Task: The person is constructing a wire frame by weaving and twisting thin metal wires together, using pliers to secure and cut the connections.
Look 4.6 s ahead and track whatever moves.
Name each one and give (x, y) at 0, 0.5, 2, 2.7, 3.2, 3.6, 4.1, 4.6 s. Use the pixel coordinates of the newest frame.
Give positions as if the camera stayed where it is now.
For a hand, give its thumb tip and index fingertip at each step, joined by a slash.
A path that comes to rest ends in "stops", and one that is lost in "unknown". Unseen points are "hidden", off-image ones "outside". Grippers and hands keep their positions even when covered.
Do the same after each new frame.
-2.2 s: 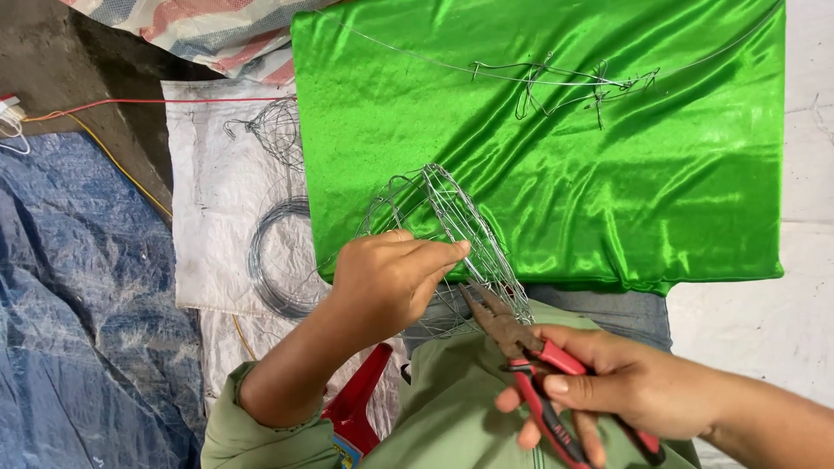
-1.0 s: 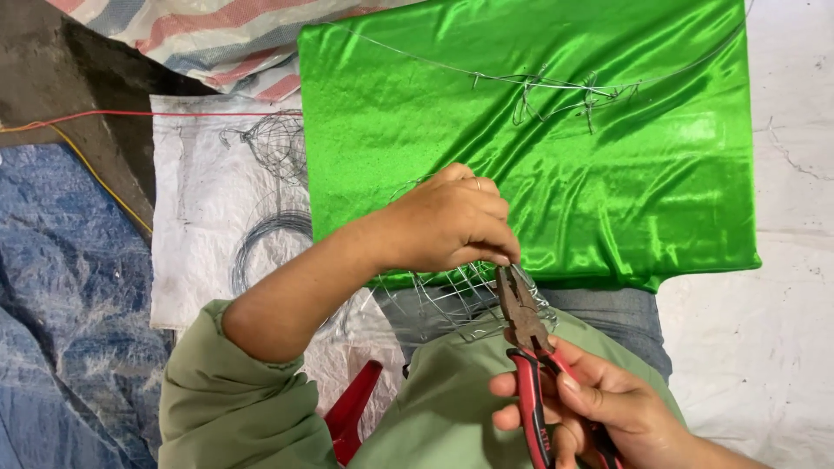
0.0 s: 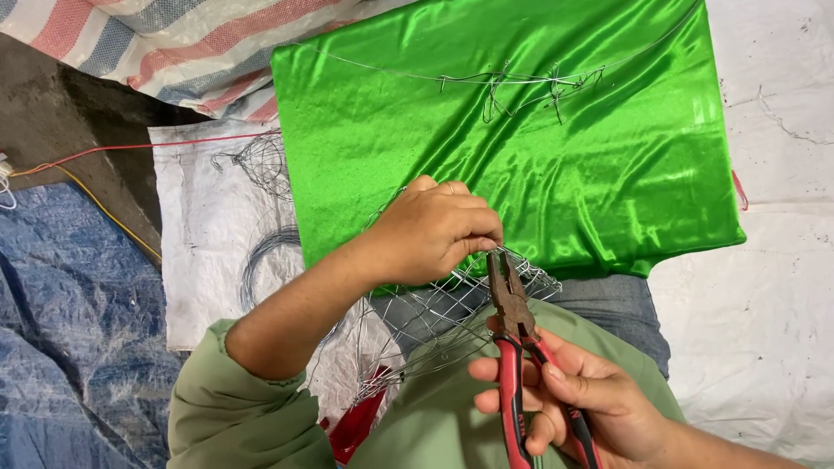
red and black pliers: (523, 345) (531, 346) (608, 254) (560, 250) (567, 276) (618, 275) (661, 305) (648, 309)
large cone-shaped wire frame: (440, 289) (438, 289) (432, 293) (425, 265) (452, 213) (454, 202) (470, 185) (462, 182)
left hand: (490, 247)/(490, 244) (468, 245)/(477, 247) (486, 264)/(480, 254) (402, 260)/(387, 240) (488, 271)/(479, 225) (502, 240)/(497, 231) (534, 250)/(536, 256) (535, 249)/(534, 254)
right hand: (547, 370)/(496, 328) (552, 374)/(508, 332) (672, 298)/(579, 243) (536, 277)/(542, 245) (530, 303)/(548, 261) (612, 306)/(602, 264) (676, 338)/(657, 324) (671, 345)/(644, 317)

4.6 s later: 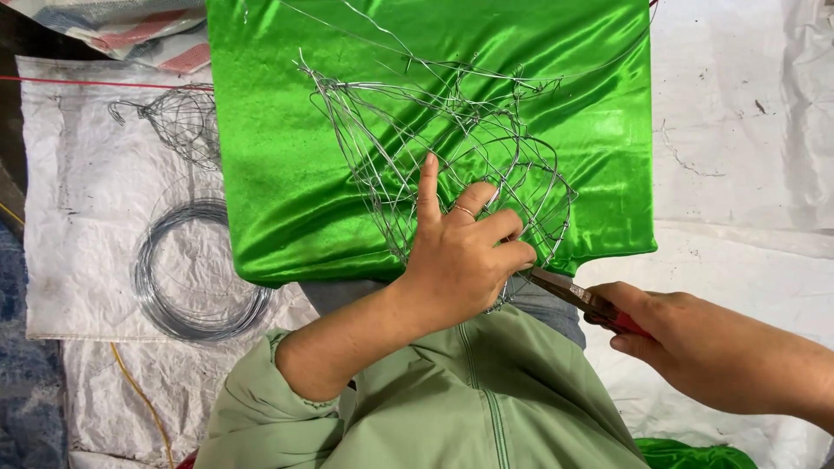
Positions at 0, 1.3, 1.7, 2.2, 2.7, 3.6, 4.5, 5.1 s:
red and black pliers: (602, 310) (619, 316) (607, 316) (608, 328) (610, 316) (582, 309) (501, 262) (575, 210)
left hand: (518, 251)/(517, 255) (527, 247)/(519, 257) (517, 253)/(516, 263) (506, 254)/(515, 260) (515, 249)/(515, 258) (509, 243)/(520, 245) (496, 237)/(480, 237) (498, 232)/(487, 227)
right hand: (622, 342)/(597, 317) (652, 355)/(617, 313) (636, 356)/(602, 315) (632, 358)/(602, 331) (635, 353)/(603, 315) (593, 337)/(576, 293) (474, 264)/(478, 253) (531, 247)/(523, 222)

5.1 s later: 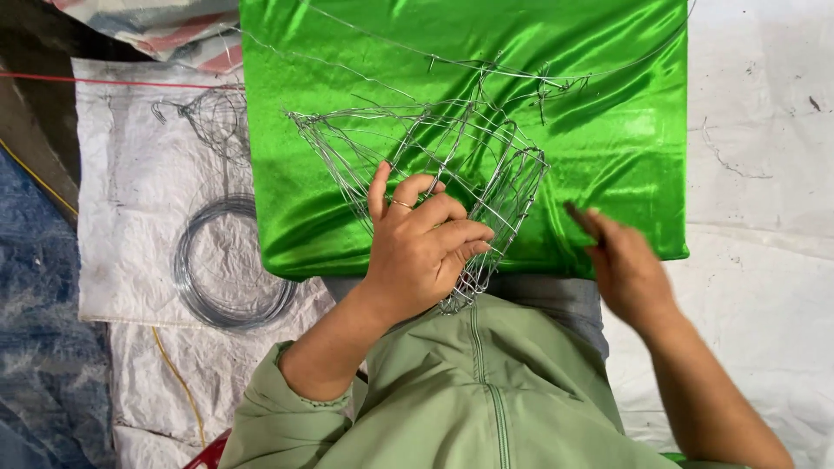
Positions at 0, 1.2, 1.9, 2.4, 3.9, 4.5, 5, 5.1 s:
red and black pliers: (590, 228) (597, 275) stops
large cone-shaped wire frame: (443, 182) (436, 217) (449, 197) (445, 194) (443, 193) (437, 185) (444, 169) (444, 169)
left hand: (501, 248)/(491, 242) (401, 246)/(386, 206) (487, 259)/(483, 225) (381, 230)/(327, 165) (317, 177)/(273, 100) (389, 200)/(390, 198) (426, 200)/(415, 180) (426, 198)/(415, 178)
right hand: (544, 264)/(535, 238) (512, 257)/(527, 220) (530, 254)/(531, 244) (517, 292)/(522, 279) (518, 190)/(535, 155) (489, 189)/(512, 170) (498, 176)/(523, 158) (498, 175)/(524, 155)

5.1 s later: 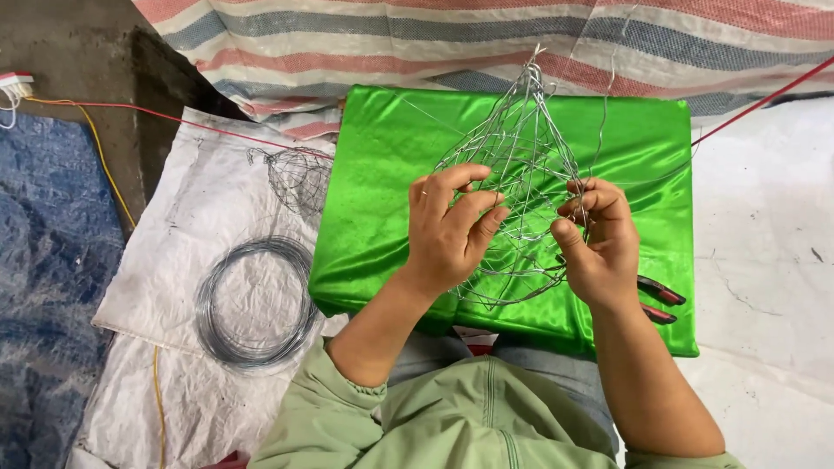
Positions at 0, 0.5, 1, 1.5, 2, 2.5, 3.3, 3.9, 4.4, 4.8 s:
large cone-shaped wire frame: (515, 202) (528, 181) (514, 179) (519, 161) (523, 158) (534, 166) (550, 174) (565, 179) (559, 181) (559, 183)
left hand: (510, 206)/(502, 195) (426, 224)/(416, 178) (467, 245)/(422, 193) (485, 258)/(443, 231) (475, 247)/(448, 233) (484, 255)/(466, 247) (467, 246)/(447, 241) (500, 261)/(473, 247) (472, 242)/(442, 231) (463, 235)/(439, 230)
right hand: (549, 221)/(570, 211) (618, 153)/(618, 155) (600, 160)/(597, 159) (623, 169)/(617, 167) (626, 179)/(621, 178) (638, 190)/(631, 190) (660, 193)/(656, 181) (675, 198)/(665, 190) (656, 200)/(659, 193) (649, 200)/(658, 194)

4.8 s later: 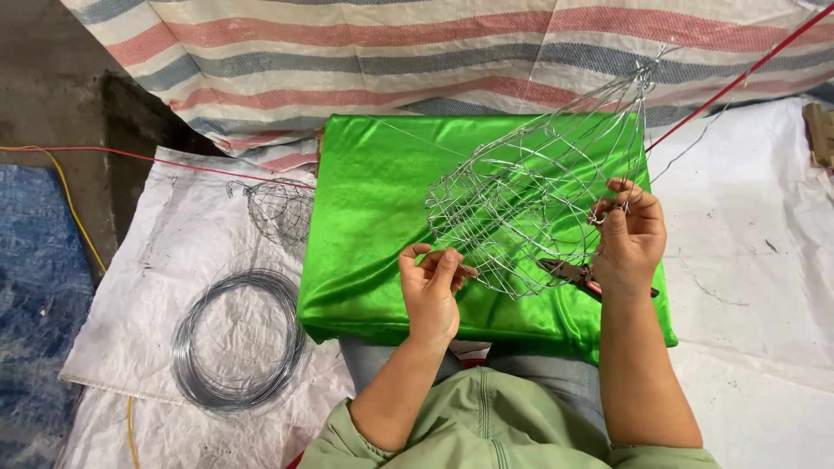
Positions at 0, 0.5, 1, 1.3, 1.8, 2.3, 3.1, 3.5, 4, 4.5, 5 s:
large cone-shaped wire frame: (534, 195) (514, 210) (501, 206) (497, 197) (485, 200) (488, 199) (526, 203) (515, 207) (487, 245) (459, 249) (451, 244)
left hand: (451, 251)/(427, 249) (489, 276)/(471, 219) (482, 275)/(485, 234) (484, 258)/(475, 214) (479, 258)/(472, 216) (478, 271)/(461, 222) (512, 266)/(512, 261) (511, 266)/(501, 258) (484, 221)/(477, 198) (464, 222)/(445, 203) (461, 227)/(455, 218)
right hand: (616, 205)/(623, 199) (578, 188)/(582, 179) (553, 182)/(550, 175) (492, 277)/(535, 224) (499, 264)/(506, 241) (508, 274)/(515, 253) (555, 254)/(568, 268) (557, 252)/(570, 263) (538, 275)/(551, 287) (505, 280)/(513, 259) (472, 262)/(476, 247)

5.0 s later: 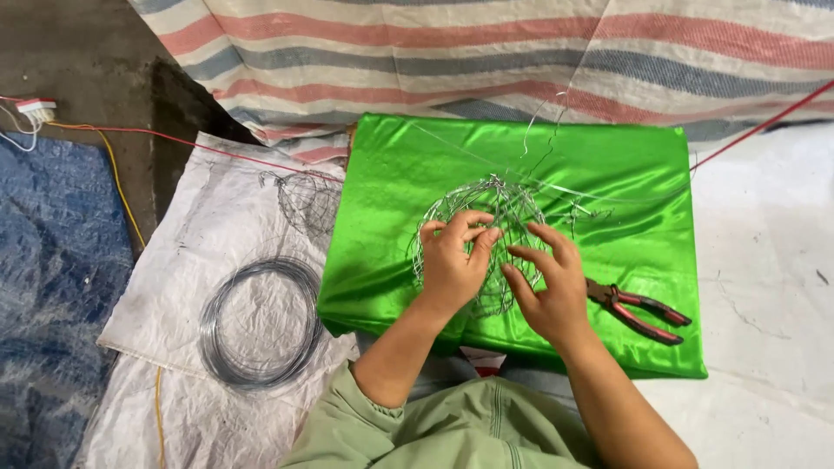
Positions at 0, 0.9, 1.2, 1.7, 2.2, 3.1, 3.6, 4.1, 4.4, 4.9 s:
large cone-shaped wire frame: (485, 245) (494, 242) (493, 241) (490, 242) (494, 242) (493, 213) (483, 192) (486, 189) (487, 203) (482, 207)
left hand: (497, 228)/(492, 219) (494, 266)/(485, 248) (492, 258)/(487, 252) (481, 254)/(479, 267) (495, 258)/(476, 229) (498, 198)/(471, 214) (465, 164)/(452, 183) (457, 167)/(452, 189) (458, 191)/(453, 209) (460, 193)/(443, 176)
right hand: (504, 266)/(510, 251) (531, 222)/(536, 233) (511, 231)/(520, 235) (509, 235)/(519, 236) (508, 240)/(513, 234) (515, 181)/(515, 172) (561, 276)/(571, 274) (519, 251)/(548, 228) (508, 251)/(541, 215) (505, 250)/(526, 220)

